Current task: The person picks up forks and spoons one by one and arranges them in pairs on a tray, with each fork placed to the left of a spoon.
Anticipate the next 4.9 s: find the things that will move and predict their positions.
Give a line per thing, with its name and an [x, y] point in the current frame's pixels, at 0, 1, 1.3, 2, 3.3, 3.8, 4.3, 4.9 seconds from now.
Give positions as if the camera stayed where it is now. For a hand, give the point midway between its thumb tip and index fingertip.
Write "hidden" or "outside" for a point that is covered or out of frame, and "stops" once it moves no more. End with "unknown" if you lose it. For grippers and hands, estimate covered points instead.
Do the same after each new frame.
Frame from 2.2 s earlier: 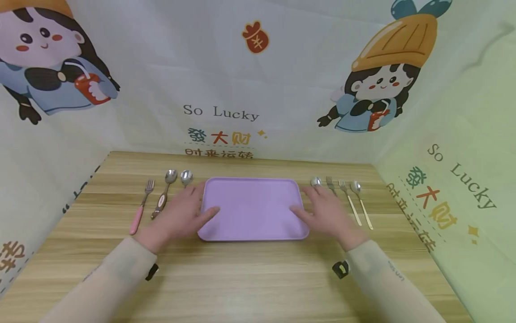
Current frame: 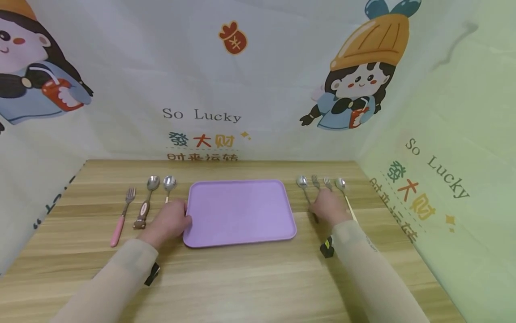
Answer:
all-steel spoon: [308, 198] [307, 200] [308, 199] [307, 200] [284, 201] [281, 205] stops
right hand: [303, 209] [302, 209] [303, 208] [302, 209] [283, 210] [281, 215] stops

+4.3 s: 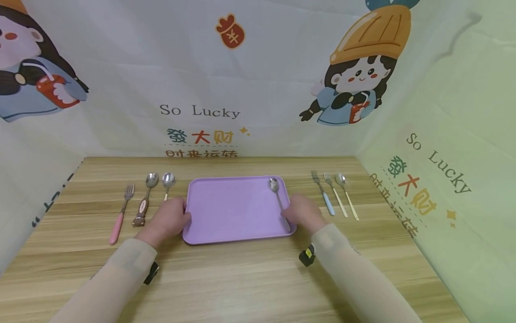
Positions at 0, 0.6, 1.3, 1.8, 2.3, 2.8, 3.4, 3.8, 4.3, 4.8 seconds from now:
blue-handled fork: [323, 193] [323, 193] [323, 193] [323, 193] [323, 193] [323, 193] [323, 193] [323, 195] [322, 196] [304, 196]
right hand: [280, 212] [280, 213] [282, 210] [288, 204] [309, 202] [316, 201] [316, 203] [315, 206] [313, 207] [297, 206]

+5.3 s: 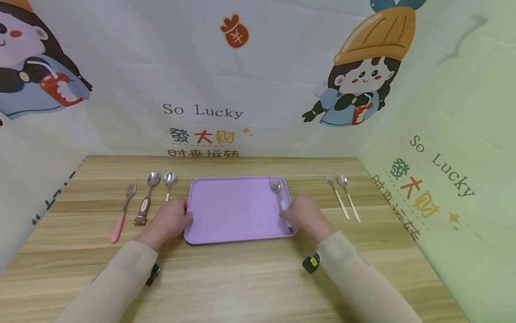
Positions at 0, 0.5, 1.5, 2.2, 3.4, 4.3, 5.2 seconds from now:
blue-handled fork: [282, 203] [274, 207] stops
right hand: [277, 214] [272, 218] [269, 220] [268, 220] [305, 203] [331, 207] [326, 211]

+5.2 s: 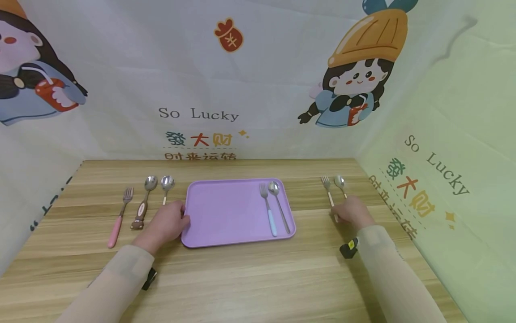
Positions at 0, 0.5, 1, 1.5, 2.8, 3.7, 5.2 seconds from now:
cream-handled fork: [331, 198] [326, 200] [306, 199] [276, 205] [257, 210] stops
right hand: [324, 212] [321, 213] [299, 211] [273, 217] [256, 223] [257, 223] [334, 201]

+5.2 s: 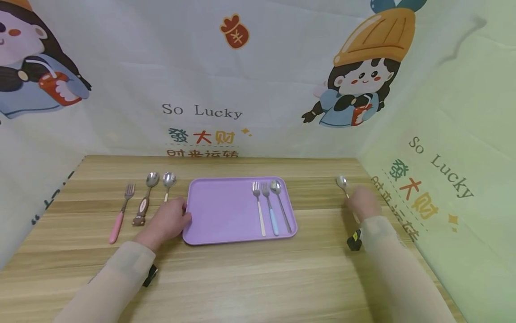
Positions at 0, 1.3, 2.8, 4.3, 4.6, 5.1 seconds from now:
cream-handled spoon: [349, 198] [348, 199] [266, 202] [250, 209] stops
right hand: [336, 201] [338, 204] [261, 205] [246, 214] stops

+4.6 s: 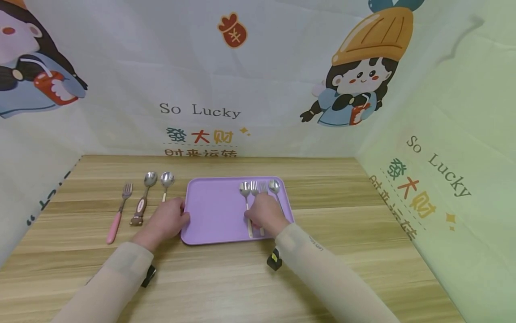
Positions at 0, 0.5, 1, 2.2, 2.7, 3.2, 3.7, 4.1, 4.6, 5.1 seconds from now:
cream-handled spoon: [164, 197] [164, 197] [164, 197] [164, 197] [164, 199] [164, 199] [166, 200] [165, 201] [185, 193] [223, 208]
left hand: [185, 210] [186, 210] [187, 205] [161, 202] [165, 206] [166, 200] [168, 200] [168, 200] [182, 196] [220, 207]
right hand: [245, 213] [244, 211] [249, 194] [282, 205] stops

